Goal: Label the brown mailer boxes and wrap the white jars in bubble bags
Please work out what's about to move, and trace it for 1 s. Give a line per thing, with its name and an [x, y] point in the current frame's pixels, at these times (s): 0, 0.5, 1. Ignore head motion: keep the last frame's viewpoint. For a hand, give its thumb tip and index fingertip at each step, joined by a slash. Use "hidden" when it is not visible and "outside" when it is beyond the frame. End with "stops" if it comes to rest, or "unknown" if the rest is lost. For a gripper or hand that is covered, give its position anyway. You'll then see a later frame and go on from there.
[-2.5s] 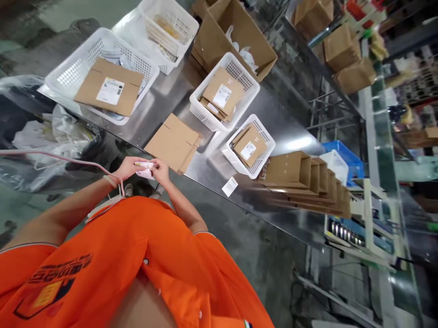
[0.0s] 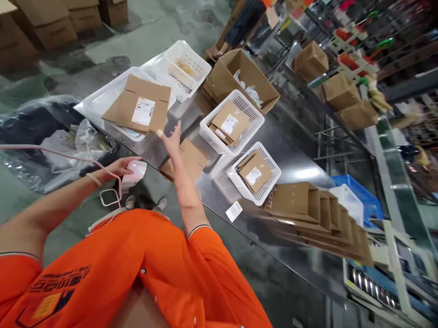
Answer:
strip of label backing paper: [135, 171] [139, 176] [148, 185]
left hand: [135, 176]/[142, 163] [141, 159]/[139, 160] [152, 187]/[150, 182]
right hand: [157, 132]/[169, 126] [142, 178]/[144, 179] [152, 182]/[153, 182]

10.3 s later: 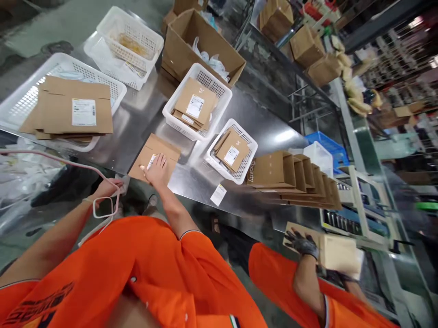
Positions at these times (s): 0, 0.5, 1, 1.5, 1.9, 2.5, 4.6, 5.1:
flat brown mailer box: [155, 161] [160, 162] [131, 83] [136, 82] [76, 105] stops
flat brown mailer box: hidden hidden [142, 164] [142, 164] [142, 164] [142, 164] [161, 162] [118, 109]
strip of label backing paper: hidden hidden [97, 171] [92, 162] [91, 170] [118, 194] [138, 188] [102, 189]
right hand: [143, 166]/[157, 156] [171, 173]/[178, 168] [142, 106]/[149, 103] [144, 105]/[153, 103] [109, 106]/[119, 101] [119, 181]/[125, 178] [173, 173]/[179, 170] [137, 122]/[146, 115]

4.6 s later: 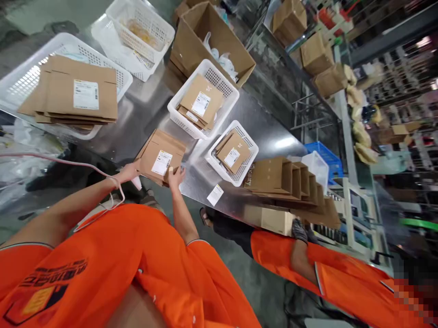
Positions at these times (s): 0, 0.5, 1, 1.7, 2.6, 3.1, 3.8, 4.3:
flat brown mailer box: [162, 157] [122, 99] [77, 83] stops
strip of label backing paper: [136, 181] [101, 179] [45, 169] [2, 158] [78, 163] [43, 168] hidden hidden
white printed label: hidden hidden hidden hidden hidden [77, 169] [82, 142] [53, 133]
left hand: [144, 176]/[145, 165] [112, 172]/[99, 171] [0, 146]/[8, 144] outside [74, 167]/[83, 164] [42, 146]/[38, 148] outside [33, 140]/[46, 139]
right hand: [173, 169]/[178, 166] [141, 114]/[151, 108] [82, 183]/[91, 173] [84, 179]/[98, 172] unknown

